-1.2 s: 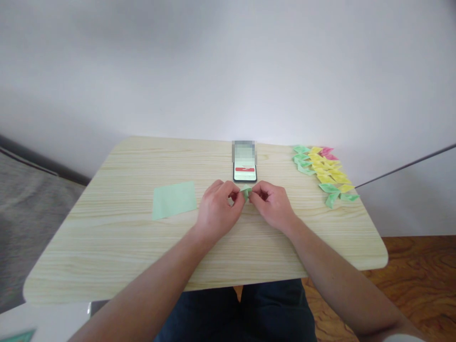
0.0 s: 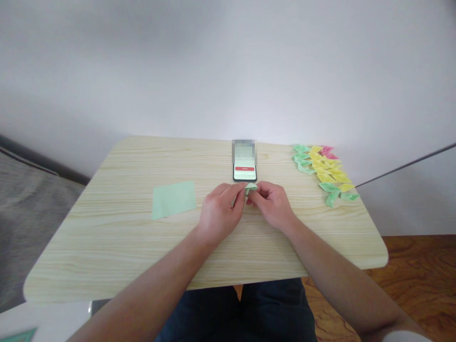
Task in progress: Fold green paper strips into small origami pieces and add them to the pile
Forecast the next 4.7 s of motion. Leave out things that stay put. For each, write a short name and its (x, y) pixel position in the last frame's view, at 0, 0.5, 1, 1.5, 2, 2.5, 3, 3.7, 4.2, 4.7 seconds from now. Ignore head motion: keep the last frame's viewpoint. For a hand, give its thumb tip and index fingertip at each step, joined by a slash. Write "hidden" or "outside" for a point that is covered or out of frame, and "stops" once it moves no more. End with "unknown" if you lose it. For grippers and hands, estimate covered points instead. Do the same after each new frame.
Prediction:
small green origami piece: (251, 189) (256, 186) (246, 189) (247, 190) (247, 192) (246, 192) (246, 188) (251, 184) (265, 207) (260, 208)
left hand: (244, 194)/(249, 185) (248, 194)/(256, 179) (249, 194)/(249, 178) (245, 188)/(244, 192) (245, 189)/(243, 196) (245, 190)/(243, 200) (243, 185)/(242, 194) (244, 191)/(243, 184) (257, 204)/(255, 205) (255, 209)/(255, 208)
right hand: (248, 193)/(252, 201) (251, 192)/(249, 197) (251, 188)/(249, 189) (251, 189)/(251, 193) (253, 188)/(253, 197) (250, 190)/(252, 198) (253, 187)/(255, 198) (260, 179)/(261, 194) (268, 209)/(266, 206) (264, 210)/(263, 210)

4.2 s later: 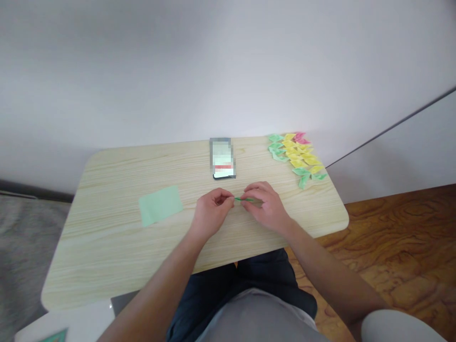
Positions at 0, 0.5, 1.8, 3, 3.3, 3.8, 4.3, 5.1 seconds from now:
small green origami piece: (242, 200) (239, 201) (284, 162) stops
green paper sheet: (160, 205) (160, 205) (160, 202) (175, 206) (218, 206) (234, 221) (234, 218) (232, 216)
left hand: (235, 199)/(234, 199) (235, 203)/(235, 201) (157, 202)/(152, 196) (172, 205)/(156, 186) (215, 231)/(217, 227) (219, 234)/(227, 228) (224, 231)/(230, 229) (225, 225)/(222, 214)
right hand: (244, 202)/(242, 200) (242, 203)/(242, 203) (284, 165)/(282, 165) (223, 203)/(219, 185) (235, 212)/(227, 210) (252, 218)/(245, 214) (262, 232)/(246, 227) (242, 213)/(243, 214)

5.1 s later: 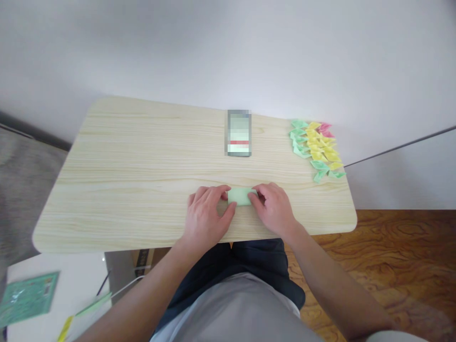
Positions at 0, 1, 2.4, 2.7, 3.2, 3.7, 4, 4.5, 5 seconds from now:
green paper sheet: (239, 197) (238, 197) (238, 195) (239, 197) (240, 216) (241, 225) (239, 223) (238, 220) (236, 218)
left hand: (232, 203)/(231, 191) (229, 207)/(230, 199) (230, 204)/(232, 199) (230, 206)/(232, 201) (239, 242)/(242, 234) (235, 245)/(244, 242) (236, 243)/(242, 242) (235, 229)/(234, 224) (232, 223)/(231, 212)
right hand: (251, 194)/(252, 196) (251, 197)/(251, 197) (242, 204)/(250, 195) (258, 202)/(263, 192) (252, 200)/(252, 198) (253, 216)/(248, 214) (252, 241)/(244, 233) (247, 229)/(248, 228) (244, 219)/(245, 218)

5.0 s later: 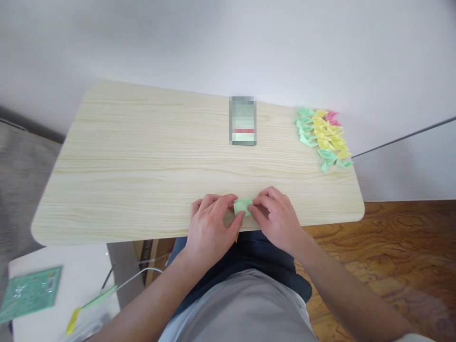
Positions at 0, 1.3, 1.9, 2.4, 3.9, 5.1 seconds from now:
green paper sheet: (242, 207) (242, 205) (245, 205) (247, 207) (247, 202) (251, 194)
left hand: (239, 212)/(237, 200) (240, 212)/(237, 205) (241, 213)/(244, 204) (239, 214)/(242, 203) (233, 210)/(243, 210) (237, 207)/(244, 203)
right hand: (251, 208)/(252, 207) (251, 204)/(255, 208) (253, 206)/(253, 205) (259, 210)/(255, 205) (254, 213)/(250, 201) (259, 208)/(256, 198)

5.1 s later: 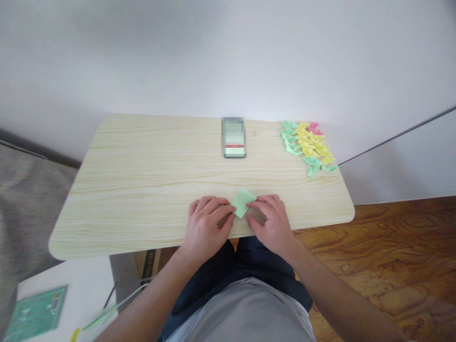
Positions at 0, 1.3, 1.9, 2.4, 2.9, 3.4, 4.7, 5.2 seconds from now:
green paper sheet: (242, 202) (241, 213) (242, 213) (242, 214) (241, 210) (243, 210) (237, 206) (235, 206)
left hand: (230, 215)/(237, 211) (235, 212)/(231, 221) (237, 215)/(232, 220) (238, 221)/(234, 218) (228, 209)/(230, 200) (229, 219)/(235, 210) (234, 218)/(237, 218) (229, 227)/(237, 222)
right hand: (251, 215)/(247, 206) (237, 236)/(248, 220) (238, 231)/(249, 217) (238, 233)/(252, 221) (247, 222)/(251, 218) (248, 204)/(252, 192) (247, 210)/(248, 210) (245, 209)/(247, 208)

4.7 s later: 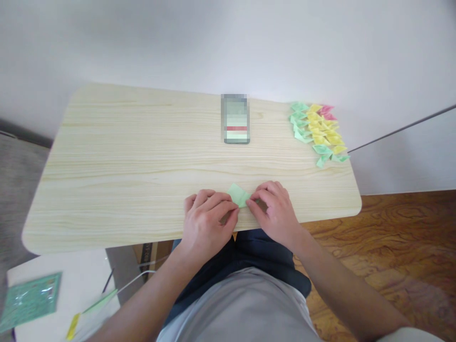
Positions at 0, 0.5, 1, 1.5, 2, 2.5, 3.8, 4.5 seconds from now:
left hand: (235, 210)/(239, 210) (230, 220)/(238, 215) (230, 218)/(238, 213) (238, 205)/(236, 208) (237, 204)/(239, 203) (238, 204)/(240, 206) (233, 221)/(240, 217) (236, 207)/(236, 208)
right hand: (250, 202)/(251, 202) (247, 200)/(250, 200) (247, 200)/(249, 201) (245, 199)/(248, 200) (245, 199)/(249, 199) (254, 199)/(255, 197) (245, 198)/(243, 197) (248, 206)/(245, 204)

